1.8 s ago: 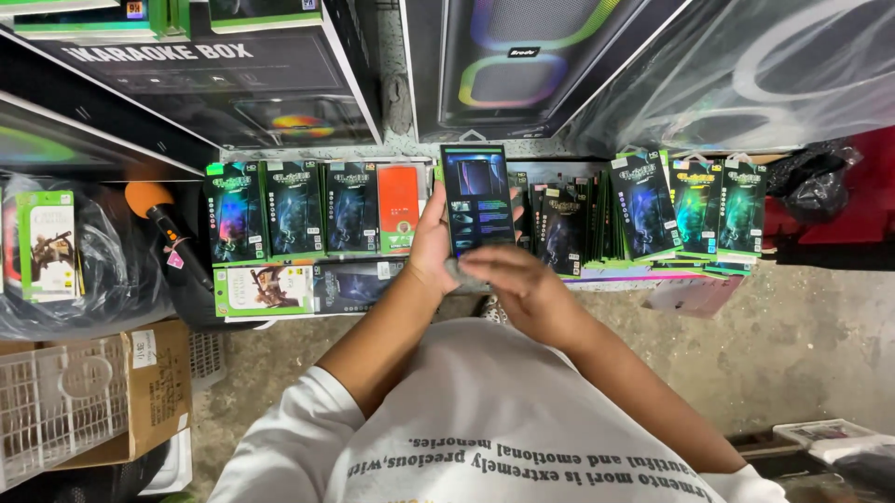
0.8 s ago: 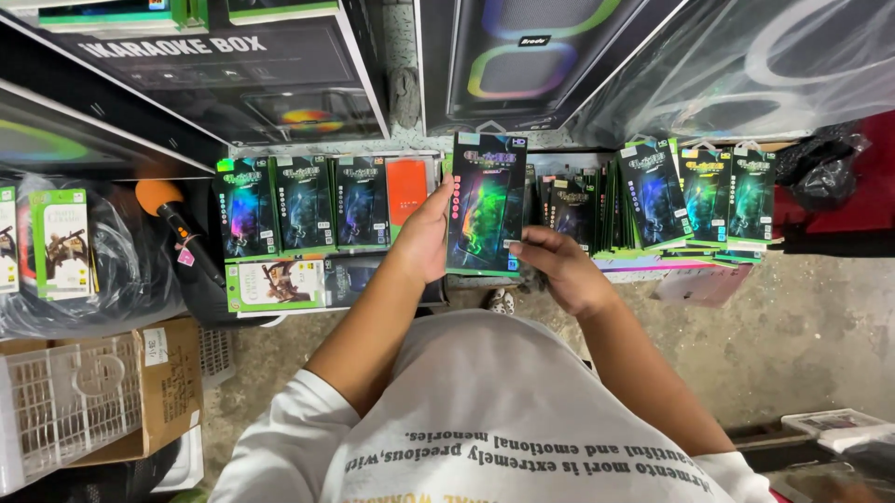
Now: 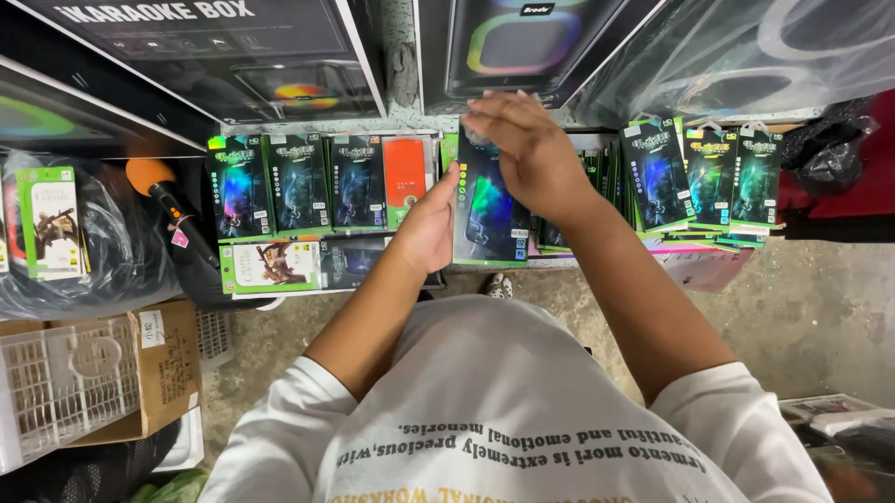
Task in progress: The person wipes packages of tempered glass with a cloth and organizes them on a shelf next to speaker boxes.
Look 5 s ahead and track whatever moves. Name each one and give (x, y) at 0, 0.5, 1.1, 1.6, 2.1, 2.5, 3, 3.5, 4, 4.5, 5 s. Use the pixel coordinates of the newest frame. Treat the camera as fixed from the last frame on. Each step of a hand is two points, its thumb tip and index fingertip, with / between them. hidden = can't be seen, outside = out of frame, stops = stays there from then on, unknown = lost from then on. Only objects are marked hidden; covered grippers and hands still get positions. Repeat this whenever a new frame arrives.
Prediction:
gray wiping cloth: (478, 129) (475, 151) (471, 250) (514, 270) (524, 285) (533, 256) (407, 240) (294, 230) (297, 223) (295, 222) (303, 218)
black holographic tempered glass package: (494, 198) (485, 191) (467, 176) (459, 174) (468, 196) (460, 194) (343, 199) (238, 204) (245, 200) (249, 201) (214, 198)
left hand: (457, 163)/(486, 163) (442, 167)/(472, 161) (424, 158)/(461, 160) (414, 158)/(449, 155) (427, 185)/(464, 179) (403, 189)/(424, 178) (284, 220)/(288, 221) (195, 232)/(166, 221) (197, 229)/(186, 214) (201, 230)/(187, 216) (151, 228)/(129, 226)
right hand: (508, 144)/(469, 117) (494, 181)/(456, 171) (488, 271)/(455, 264) (535, 271)/(510, 259) (514, 260)/(504, 248) (529, 224)/(522, 216) (400, 216)/(392, 208) (282, 212)/(280, 191) (287, 207)/(287, 190) (286, 205)/(287, 191) (295, 189)/(296, 189)

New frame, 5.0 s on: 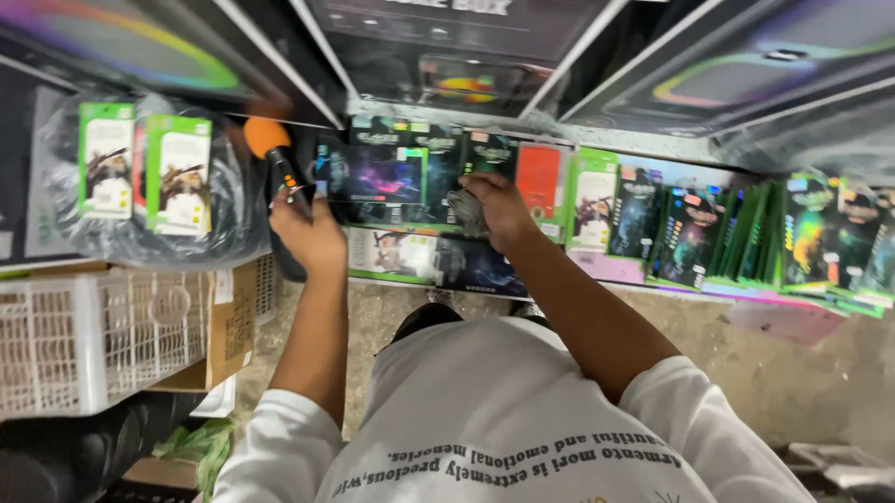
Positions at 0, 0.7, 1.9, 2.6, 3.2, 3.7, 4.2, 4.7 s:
gray wiping cloth: (467, 210) (667, 307) (710, 324) (766, 259) (717, 235) (711, 287) (731, 290) (728, 279)
black holographic tempered glass package: (687, 240) (687, 240) (674, 251) (661, 249) (674, 253) (662, 229) (633, 218) (655, 213)
left hand: (322, 195)/(301, 190) (609, 251)/(613, 239) (650, 252)/(646, 258) (664, 233)/(670, 231) (661, 223)/(691, 231) (657, 219)/(663, 214) (626, 207)/(637, 200) (657, 204)/(633, 181)
right hand: (469, 180)/(465, 179) (687, 291)/(680, 284) (716, 297)/(707, 294) (783, 273)/(787, 252) (741, 256)/(724, 236) (709, 315)/(692, 300) (759, 279)/(740, 253) (708, 276)/(723, 253)

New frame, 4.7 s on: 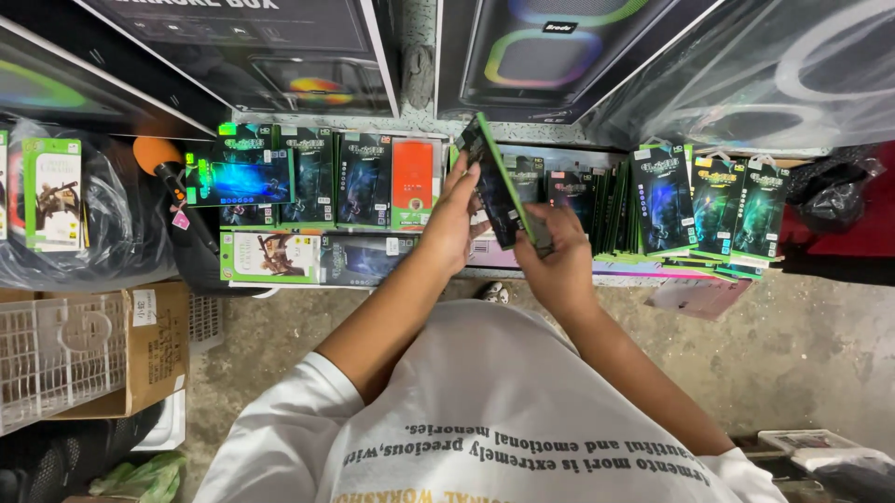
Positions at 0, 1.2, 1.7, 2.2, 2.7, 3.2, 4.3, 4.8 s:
gray wiping cloth: (540, 235) (421, 167) (413, 237) (399, 230) hidden hidden hidden hidden
black holographic tempered glass package: (494, 182) (459, 170) (407, 161) (369, 175) (330, 178) (310, 184) (305, 172) (309, 171)
left hand: (473, 168)/(466, 151) (414, 141)/(468, 146) (360, 137)/(430, 131) (380, 172)/(354, 148) (309, 226)/(307, 220) (283, 226)/(282, 223) (253, 225)/(280, 222) (398, 210)/(416, 214)
right hand: (522, 234)/(530, 209) (453, 194)/(423, 179) (439, 244)/(414, 236) (389, 224)/(389, 205) (353, 214)/(348, 199) (334, 213)/(349, 181) (331, 198)/(348, 174) (471, 215)/(468, 203)

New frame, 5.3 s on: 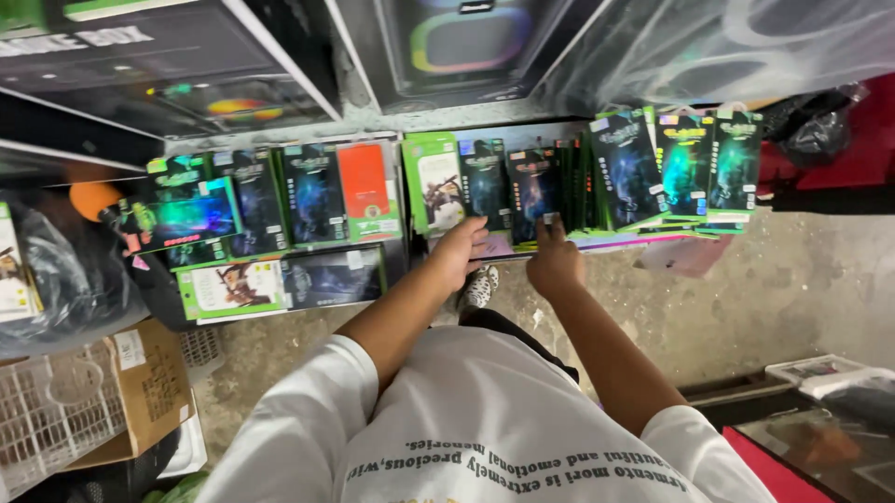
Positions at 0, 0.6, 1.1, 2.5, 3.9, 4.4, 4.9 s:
gray wiping cloth: hidden hidden (552, 271) (436, 253) (448, 251) (420, 174) (423, 249)
black holographic tempered glass package: (536, 196) (531, 198) (526, 195) (456, 196) (444, 204) (463, 223) (451, 206)
left hand: (482, 219)/(484, 221) (516, 230)/(497, 229) (506, 214)/(507, 219) (403, 169)/(468, 168) (388, 174)/(462, 175) (411, 186)/(475, 190) (390, 181)/(469, 172)
right hand: (538, 257)/(544, 218) (544, 273)/(532, 241) (551, 238)/(544, 230) (478, 272)/(440, 263) (471, 282)/(438, 250) (460, 195)/(420, 183) (460, 271)/(427, 264)

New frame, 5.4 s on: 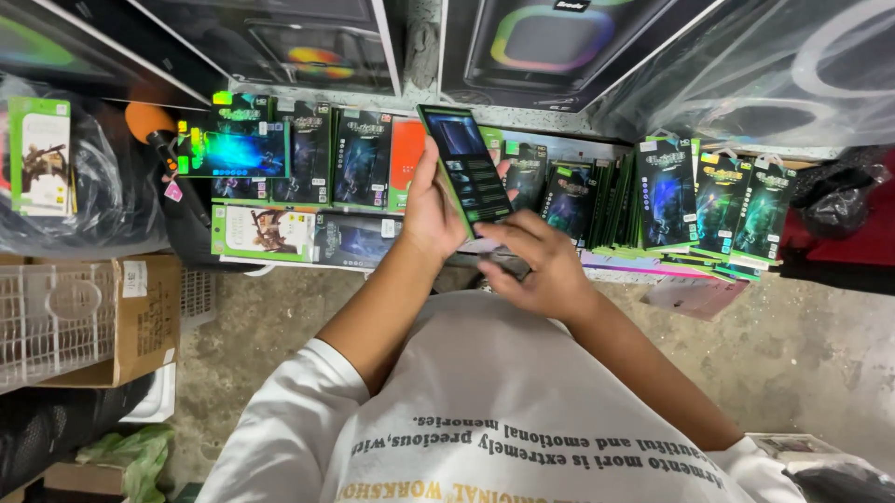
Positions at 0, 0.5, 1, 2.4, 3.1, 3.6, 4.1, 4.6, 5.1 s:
gray wiping cloth: (501, 260) (487, 218) (433, 246) (548, 282) (575, 289) (574, 289) (564, 293) (565, 232) (466, 157)
black holographic tempered glass package: (466, 170) (434, 184) (383, 236) (359, 242) stops
black holographic tempered glass package: (568, 200) (568, 200) (568, 200) (568, 200) (573, 217) (579, 221) (534, 222) (492, 233) (484, 219)
left hand: (422, 142)/(479, 142) (357, 189)/(359, 186) (322, 245)/(324, 240) (423, 231)/(427, 224) (545, 234)/(542, 235) (558, 244)/(554, 240) (494, 200)/(509, 209) (457, 197)/(490, 205) (456, 176)/(493, 191)
right hand: (491, 267)/(476, 232) (487, 197)/(481, 188) (425, 218)/(427, 218) (555, 255)/(561, 251) (580, 261)/(575, 259) (579, 261)/(581, 260) (559, 268)/(560, 263) (583, 226)/(572, 203) (496, 181)/(466, 155)

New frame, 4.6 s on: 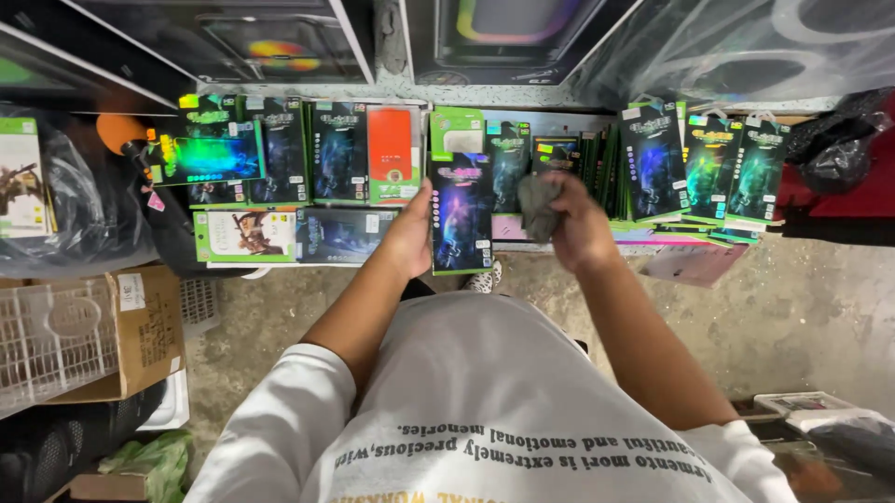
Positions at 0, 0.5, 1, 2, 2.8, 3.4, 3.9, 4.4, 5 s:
gray wiping cloth: (538, 207) (420, 134) (374, 170) (483, 211) (433, 160) (380, 104) (347, 162) (337, 204) (327, 249)
black holographic tempered glass package: (461, 214) (452, 199) (411, 182) (405, 160) (394, 160) (421, 193) (405, 185) (345, 167) (259, 170)
left hand: (425, 179)/(461, 185) (419, 157)/(460, 170) (360, 138)/(409, 142) (352, 136)/(394, 132) (365, 128)/(416, 132) (383, 144)/(442, 160) (362, 157)/(403, 156) (293, 152)/(355, 133) (199, 154)/(263, 131)
right hand: (557, 199)/(544, 176) (455, 157)/(418, 132) (412, 196)/(377, 179) (487, 184)/(479, 174) (412, 235)/(414, 197) (417, 117)/(378, 81) (388, 182)/(345, 165) (362, 233)/(324, 226) (351, 253)/(314, 244)

